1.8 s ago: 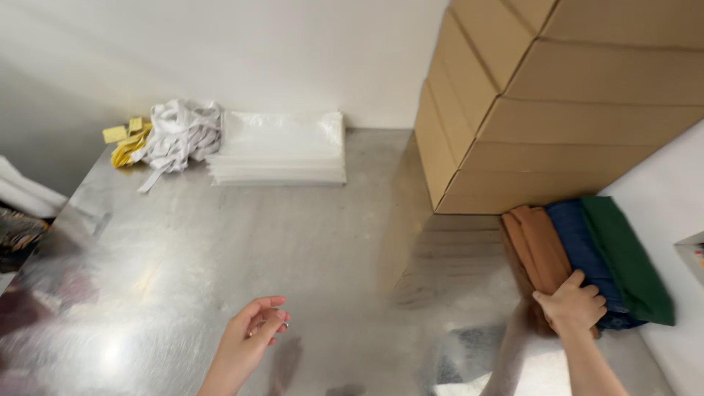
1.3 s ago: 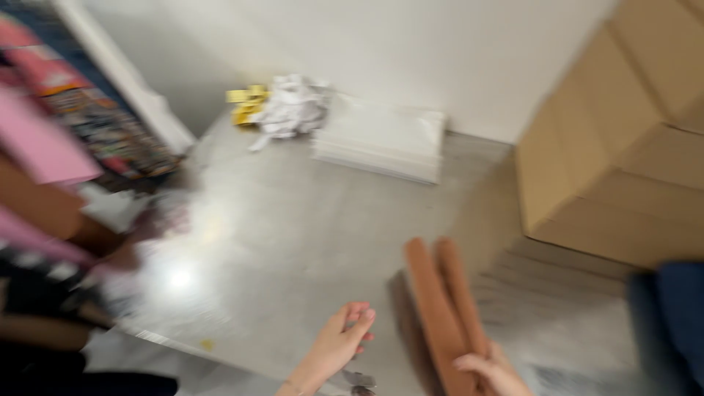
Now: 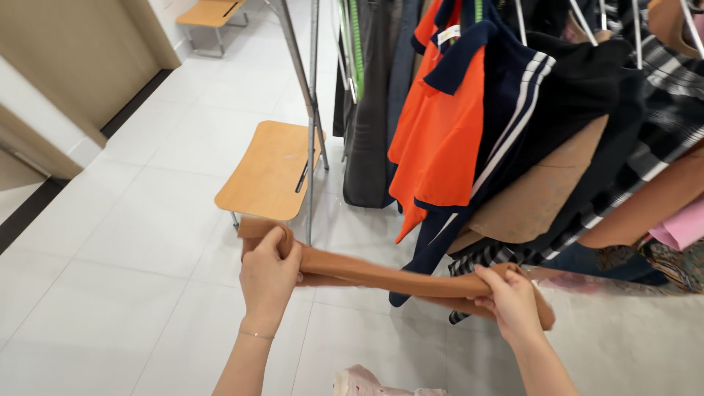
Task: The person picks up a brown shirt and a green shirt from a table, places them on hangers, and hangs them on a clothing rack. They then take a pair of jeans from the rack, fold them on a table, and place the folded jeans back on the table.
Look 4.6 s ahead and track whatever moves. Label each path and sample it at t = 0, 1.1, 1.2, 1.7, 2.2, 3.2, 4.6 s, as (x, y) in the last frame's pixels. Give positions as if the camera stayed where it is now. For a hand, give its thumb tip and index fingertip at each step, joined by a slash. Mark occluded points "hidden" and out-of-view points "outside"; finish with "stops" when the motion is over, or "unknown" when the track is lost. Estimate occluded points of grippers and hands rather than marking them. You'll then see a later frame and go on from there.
brown shirt: (391, 282) (323, 233) (309, 231) (362, 261) (384, 242) (411, 330) (311, 220)
left hand: (292, 247)/(290, 255) (326, 129)/(301, 162) (257, 142)/(243, 152) (368, 271)/(356, 237) (341, 243)/(345, 230) (421, 285)/(415, 218) (276, 155)/(292, 148)
right hand: (476, 266)/(480, 278) (403, 283)/(398, 278) (410, 261)/(410, 266) (365, 175)/(345, 170) (398, 299)/(406, 272) (398, 231)/(407, 271) (361, 41)/(376, 50)

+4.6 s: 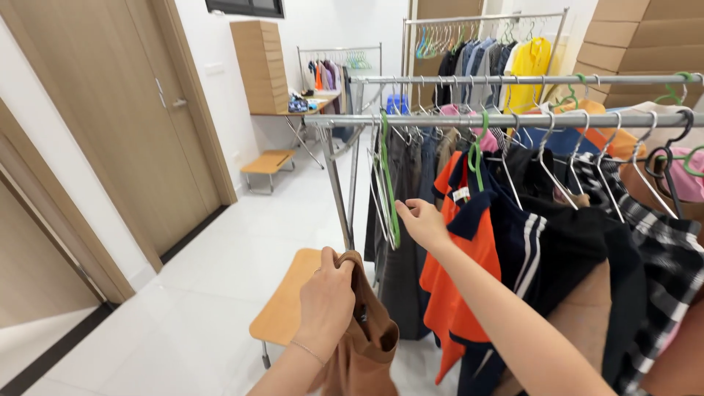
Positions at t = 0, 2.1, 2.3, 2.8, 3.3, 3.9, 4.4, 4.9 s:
brown shirt: (361, 346) (380, 393) outside outside (428, 371) (472, 270) (439, 257) (436, 256)
green plastic hanger: (388, 181) (504, 335) (491, 310) (454, 318) (468, 296) (468, 157) (447, 164) (447, 164)
left hand: (331, 286)/(344, 279) (393, 322)/(369, 323) (377, 307)/(352, 307) (363, 319)/(347, 318) (392, 250)/(378, 247) (416, 198)/(416, 202) (414, 207)/(392, 206) (516, 263)/(504, 237)
right hand: (396, 201)/(407, 203) outside outside (513, 378)/(523, 365) (506, 368)/(494, 361) (474, 225)/(465, 205) (452, 212)/(452, 190) (657, 351)/(628, 326)

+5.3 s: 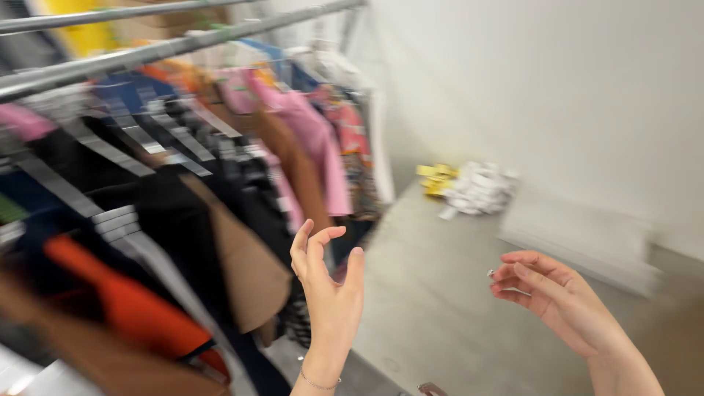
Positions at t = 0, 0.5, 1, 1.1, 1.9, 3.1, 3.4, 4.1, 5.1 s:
left hand: (357, 257)/(347, 236) (559, 283)/(555, 264) outside outside outside/(689, 393) outside outside outside outside
right hand: (522, 270)/(503, 267) outside outside outside outside (286, 387)/outside outside outside outside

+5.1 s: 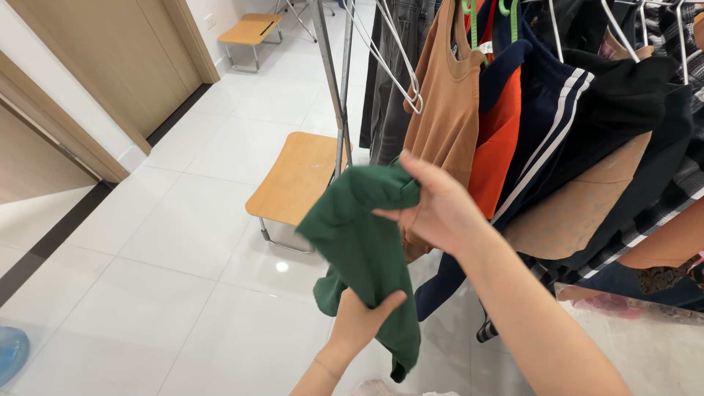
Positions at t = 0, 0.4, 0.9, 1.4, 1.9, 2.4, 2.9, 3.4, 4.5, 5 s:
green shirt: (368, 247) (400, 276) (380, 313) (403, 313) (386, 243) (313, 209) (311, 218) (344, 246) (347, 299) (417, 301)
white wire hanger: (396, 55) (396, 55) (396, 55) (396, 55) (396, 55) (380, 48) (433, 101) hidden (398, 247) (480, 219)
left hand: (400, 295)/(390, 282) (369, 273)/(379, 279) (383, 232)/(382, 254) (422, 264)/(400, 236) (304, 173)/(322, 185) (278, 162)/(302, 155) (282, 161)/(303, 152) (329, 187)/(343, 173) (328, 231)/(314, 236) (312, 210)/(303, 207)
right hand: (404, 154)/(389, 169) (448, 196)/(443, 185) (422, 269)/(421, 257) (405, 243)/(394, 247) (393, 189)/(393, 172) (384, 58)/(390, 66) (442, 134)/(433, 130) unknown

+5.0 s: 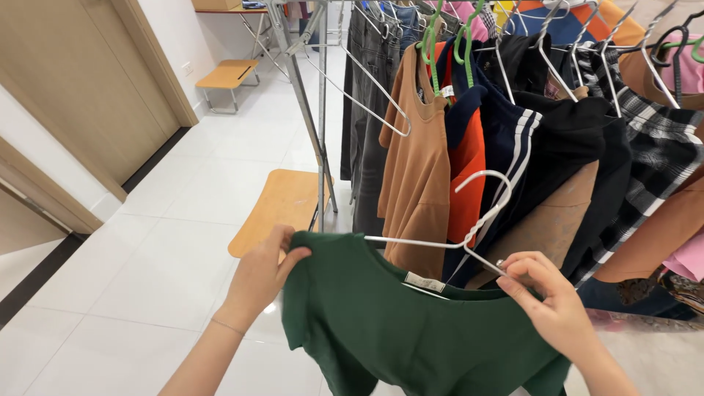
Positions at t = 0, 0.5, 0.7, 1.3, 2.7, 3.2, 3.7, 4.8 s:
green shirt: (412, 330) (401, 271) (410, 228) (411, 217) (403, 173) stops
white wire hanger: (462, 244) (415, 170) (415, 112) (438, 152) hidden hidden hidden hidden
left hand: (303, 248)/(294, 245) (372, 136)/(367, 150) (399, 108)/(387, 122) (393, 92)/(398, 109) (637, 285)/(635, 260) outside outside outside
right hand: (501, 279)/(506, 289) (436, 237)/(443, 234) (437, 191)/(442, 181) (475, 242)/(472, 222) outside unknown

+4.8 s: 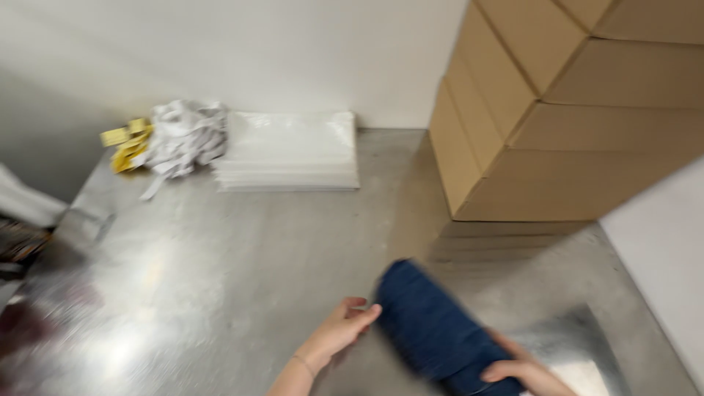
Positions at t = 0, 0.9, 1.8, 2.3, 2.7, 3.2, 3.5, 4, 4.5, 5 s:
blue jeans: (440, 330) outside outside outside hidden hidden hidden hidden hidden hidden
left hand: (374, 305)/(358, 304) outside unknown
right hand: (489, 378)/(480, 331) outside outside unknown

